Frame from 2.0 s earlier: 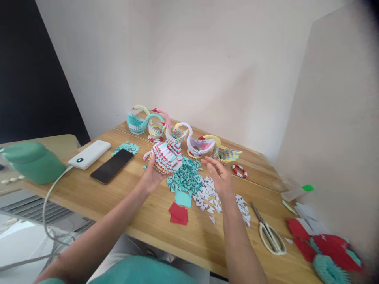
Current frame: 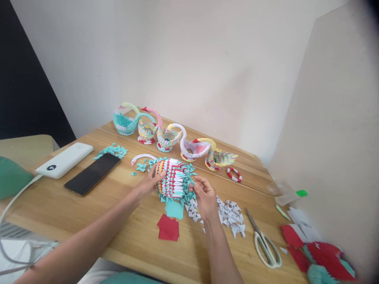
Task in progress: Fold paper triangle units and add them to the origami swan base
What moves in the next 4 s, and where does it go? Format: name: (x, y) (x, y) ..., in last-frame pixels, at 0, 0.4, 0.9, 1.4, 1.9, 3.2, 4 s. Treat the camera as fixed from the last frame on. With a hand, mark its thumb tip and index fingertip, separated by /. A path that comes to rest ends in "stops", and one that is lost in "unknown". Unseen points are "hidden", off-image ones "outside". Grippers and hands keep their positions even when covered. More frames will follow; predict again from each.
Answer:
left hand: (166, 170)/(165, 161) (166, 172)/(164, 161) (167, 174)/(165, 160) (168, 174)/(167, 161) (169, 175)/(168, 161) stops
right hand: (194, 183)/(194, 179) (190, 186)/(191, 183) (191, 185)/(192, 185) (194, 184)/(195, 185) (193, 184)/(192, 185) (191, 186)/(190, 186) (187, 185)/(188, 181)

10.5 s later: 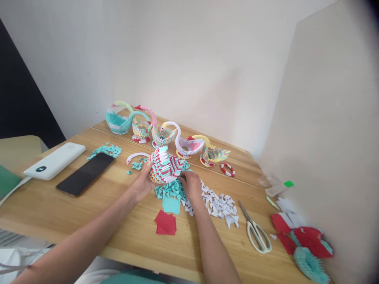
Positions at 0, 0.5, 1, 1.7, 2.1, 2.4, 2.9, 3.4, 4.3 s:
striped origami swan base: (165, 166) (165, 168) (167, 171) (168, 173) (169, 173) (169, 173) (169, 174) (171, 176) (172, 178)
teal paper triangle unit: (181, 177) (197, 174) (201, 176) (201, 175) (201, 174) (196, 175) (196, 174) (193, 175) (189, 178)
left hand: (152, 162)/(158, 157) (156, 163)/(158, 157) (160, 167)/(158, 156) (162, 168)/(160, 157) (163, 169)/(160, 157) (163, 169)/(161, 157) (163, 169)/(161, 156) (166, 171)/(163, 158) (169, 176)/(165, 160)
right hand: (180, 177)/(179, 176) (198, 174)/(198, 167) (202, 178)/(201, 176) (200, 177)/(201, 172) (199, 174)/(201, 172) (195, 174)/(195, 173) (196, 174)/(192, 171) (196, 175)/(195, 174) (190, 179)/(192, 178)

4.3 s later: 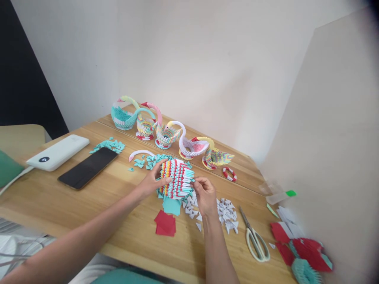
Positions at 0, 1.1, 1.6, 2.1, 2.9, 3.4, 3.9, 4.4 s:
striped origami swan base: (176, 179) (173, 174) (173, 174) (173, 174) (175, 175) (173, 172) (168, 173) (166, 175)
left hand: (173, 177)/(169, 159) (171, 179)/(165, 154) (171, 179)/(166, 153) (172, 180)/(165, 154) (173, 182)/(166, 156) (172, 181)/(163, 155) (169, 174)/(157, 153) (160, 181)/(163, 173)
right hand: (194, 182)/(195, 180) (192, 182)/(194, 181) (192, 182)/(194, 182) (191, 180)/(190, 176) (189, 183)/(190, 183) (189, 180)/(188, 176) (177, 182)/(177, 181) (173, 183)/(174, 182)

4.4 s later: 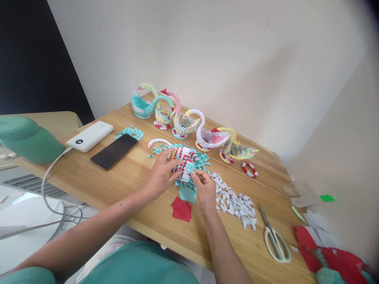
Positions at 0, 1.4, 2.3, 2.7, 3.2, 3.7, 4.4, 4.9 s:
left hand: (179, 169)/(182, 163) (185, 171)/(189, 170) (184, 170)/(188, 162) (185, 174)/(179, 149) (186, 172)/(177, 150) (186, 179)/(177, 150) stops
right hand: (191, 173)/(192, 172) (193, 173)/(193, 172) (194, 173)/(194, 173) (192, 174)/(193, 175) (194, 172)/(192, 173) (191, 174)/(192, 172) (203, 173)/(201, 169) (202, 174)/(197, 171)

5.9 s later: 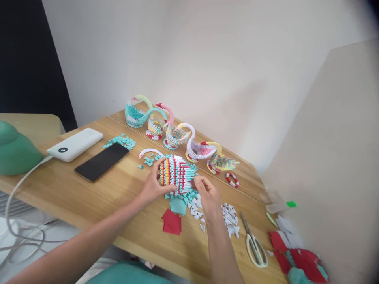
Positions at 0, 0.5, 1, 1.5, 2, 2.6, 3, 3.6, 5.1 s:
striped origami swan base: (177, 174) (176, 175) (170, 168) (175, 171) (178, 176) (176, 179) (177, 179) (181, 179) (187, 179)
left hand: (177, 186)/(165, 157) (177, 186)/(166, 158) (163, 167)/(158, 152) (163, 171)/(162, 157) (172, 181)/(165, 157) (175, 185)/(168, 158) (176, 187)/(168, 159) (173, 183)/(169, 159) (183, 188)/(180, 158)
right hand: (196, 177)/(191, 181) (189, 177)/(188, 183) (204, 182)/(200, 180) (196, 190)/(192, 188) (202, 186)/(199, 186) (207, 181)/(207, 181) (204, 186)/(204, 181) (205, 187)/(207, 180) (204, 187)/(203, 187)

